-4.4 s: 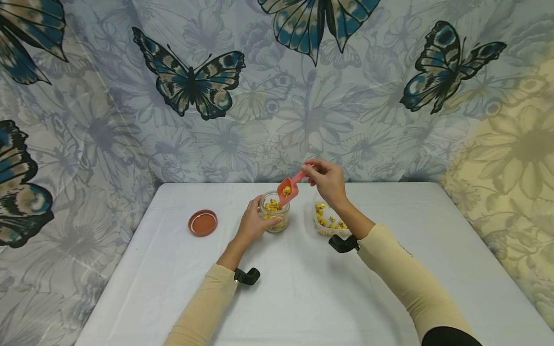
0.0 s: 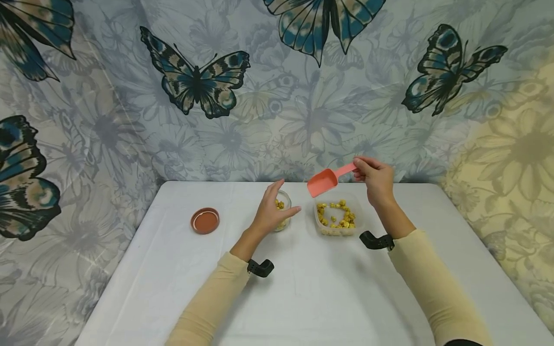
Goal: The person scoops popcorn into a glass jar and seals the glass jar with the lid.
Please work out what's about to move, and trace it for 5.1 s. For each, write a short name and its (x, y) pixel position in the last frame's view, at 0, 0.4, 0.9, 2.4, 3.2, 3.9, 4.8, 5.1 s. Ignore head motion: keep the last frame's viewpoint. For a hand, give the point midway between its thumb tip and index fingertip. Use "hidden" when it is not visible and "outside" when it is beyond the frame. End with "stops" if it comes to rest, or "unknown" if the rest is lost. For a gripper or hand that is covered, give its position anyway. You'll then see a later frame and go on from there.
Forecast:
pink plastic scoop: (327, 181) (333, 184) (338, 187) (351, 196) (352, 206) (342, 217) (343, 214) (346, 212)
left hand: (299, 193) (306, 195) (315, 200) (329, 215) stops
right hand: (362, 158) (367, 159) (372, 162) (378, 172) (363, 185) (374, 204) (378, 204) (381, 203)

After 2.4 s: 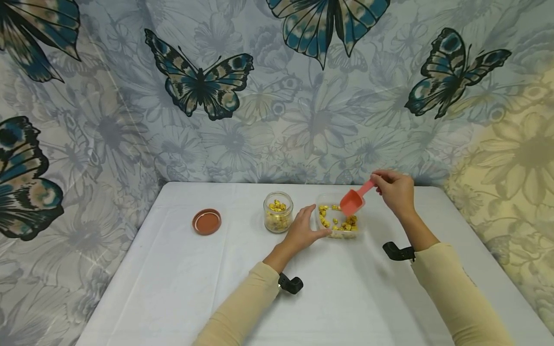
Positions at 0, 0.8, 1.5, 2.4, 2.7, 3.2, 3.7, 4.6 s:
pink plastic scoop: (354, 199) (355, 209) (345, 219) (346, 216) (348, 215) stops
right hand: (381, 174) (366, 187) (376, 206) (381, 206) (384, 206) (387, 206) stops

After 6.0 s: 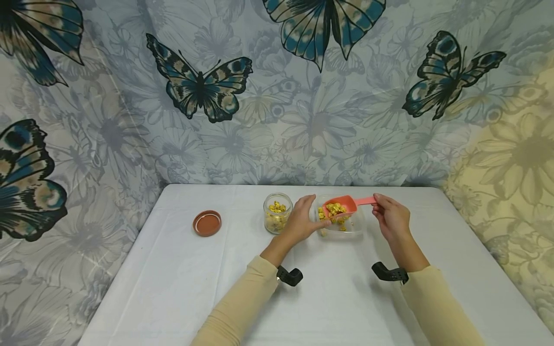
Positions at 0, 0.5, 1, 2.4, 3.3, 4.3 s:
pink plastic scoop: (346, 206) (343, 202) (338, 199) (320, 190) (309, 192) (308, 192)
left hand: (331, 208) (329, 205) (324, 201) (304, 195) (292, 198) (286, 205)
right hand: (384, 194) (380, 189) (376, 186) (356, 179) (345, 181) (343, 180)

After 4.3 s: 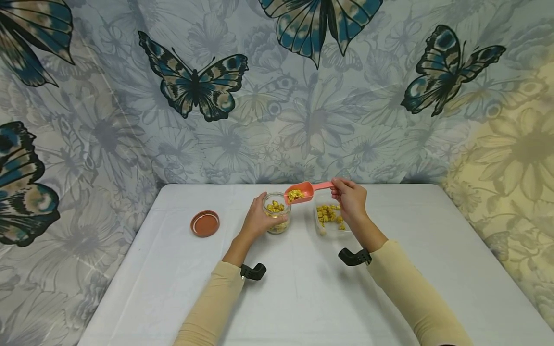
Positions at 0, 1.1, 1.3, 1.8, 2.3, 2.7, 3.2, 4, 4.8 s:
pink plastic scoop: (306, 191) (295, 190) (298, 189) (303, 188) (320, 190) (334, 196) (343, 208) (343, 217) (343, 217)
right hand: (341, 178) (325, 169) (329, 170) (339, 171) (360, 176) (374, 182) (382, 195) (379, 207) (386, 206)

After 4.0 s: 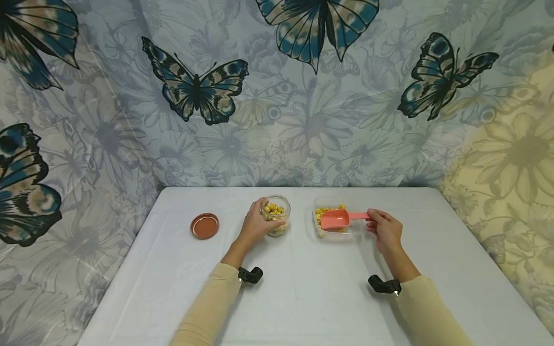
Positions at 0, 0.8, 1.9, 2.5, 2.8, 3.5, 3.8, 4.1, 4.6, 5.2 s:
left hand: (283, 208) (283, 208) (282, 209) (280, 211) (280, 211) (278, 212) (277, 211) (275, 211) (272, 213) (243, 209)
right hand: (378, 209) (384, 208) (359, 184) (324, 191) (311, 197) (290, 210) (284, 210) stops

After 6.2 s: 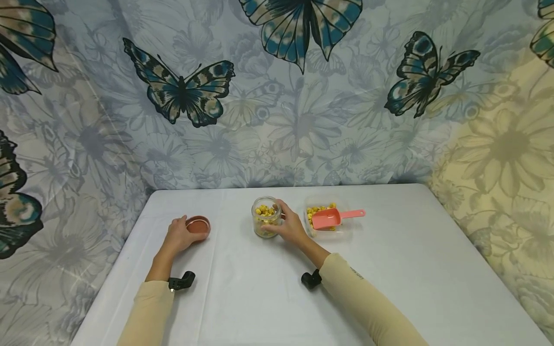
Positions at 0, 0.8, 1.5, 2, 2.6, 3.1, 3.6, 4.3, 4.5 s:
round reddish-brown jar lid: (197, 228) (206, 225) (223, 214) (236, 212) (238, 209) (239, 201) (252, 196) (269, 204) (270, 205)
left hand: (201, 225) (212, 224) (230, 214) (243, 211) (246, 205) (248, 198) (261, 194) (283, 203) (284, 205)

